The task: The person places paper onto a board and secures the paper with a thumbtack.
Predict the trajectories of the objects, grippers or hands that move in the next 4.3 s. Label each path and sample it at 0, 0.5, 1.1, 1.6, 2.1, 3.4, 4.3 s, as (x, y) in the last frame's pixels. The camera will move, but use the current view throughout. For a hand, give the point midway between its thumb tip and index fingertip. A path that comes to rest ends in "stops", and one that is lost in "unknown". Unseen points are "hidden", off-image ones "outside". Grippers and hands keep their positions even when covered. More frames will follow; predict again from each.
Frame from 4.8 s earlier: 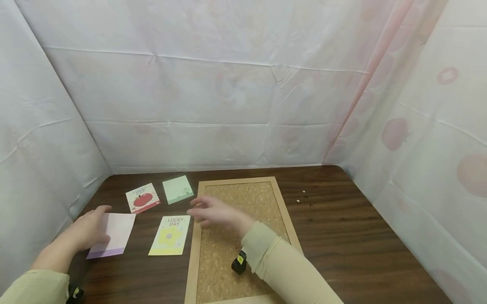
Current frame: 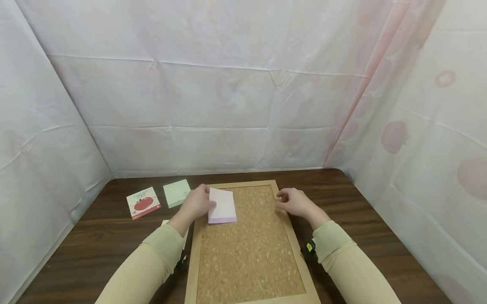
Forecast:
left hand: (208, 199) (206, 199) (207, 197) (207, 195) (212, 195) (211, 215) (208, 216)
right hand: (276, 202) (282, 212) (281, 213) (281, 213) (281, 213) (281, 214) (291, 184)

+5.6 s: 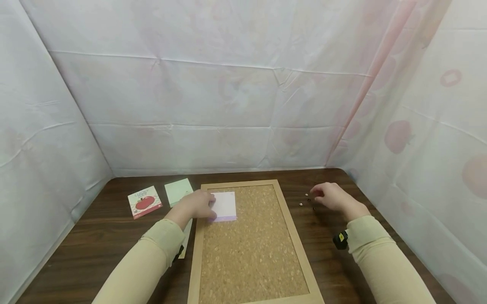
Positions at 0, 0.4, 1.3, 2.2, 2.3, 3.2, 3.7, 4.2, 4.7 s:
small dark metal thumbtack: (314, 207) (314, 207) (314, 208) (314, 209) (314, 209) (307, 200) (292, 188) (281, 185) (277, 183)
right hand: (314, 197) (314, 205) (315, 210) (314, 211) (315, 211) (308, 203) (292, 190) (283, 186) (278, 186)

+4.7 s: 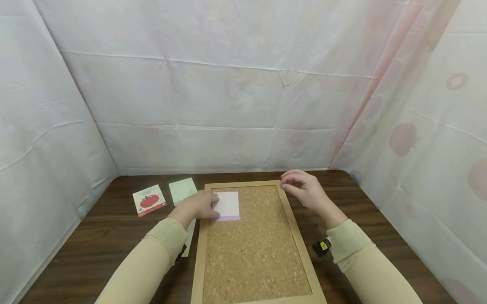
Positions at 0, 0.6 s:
small dark metal thumbtack: (281, 184) (269, 173)
right hand: (281, 187) (268, 175)

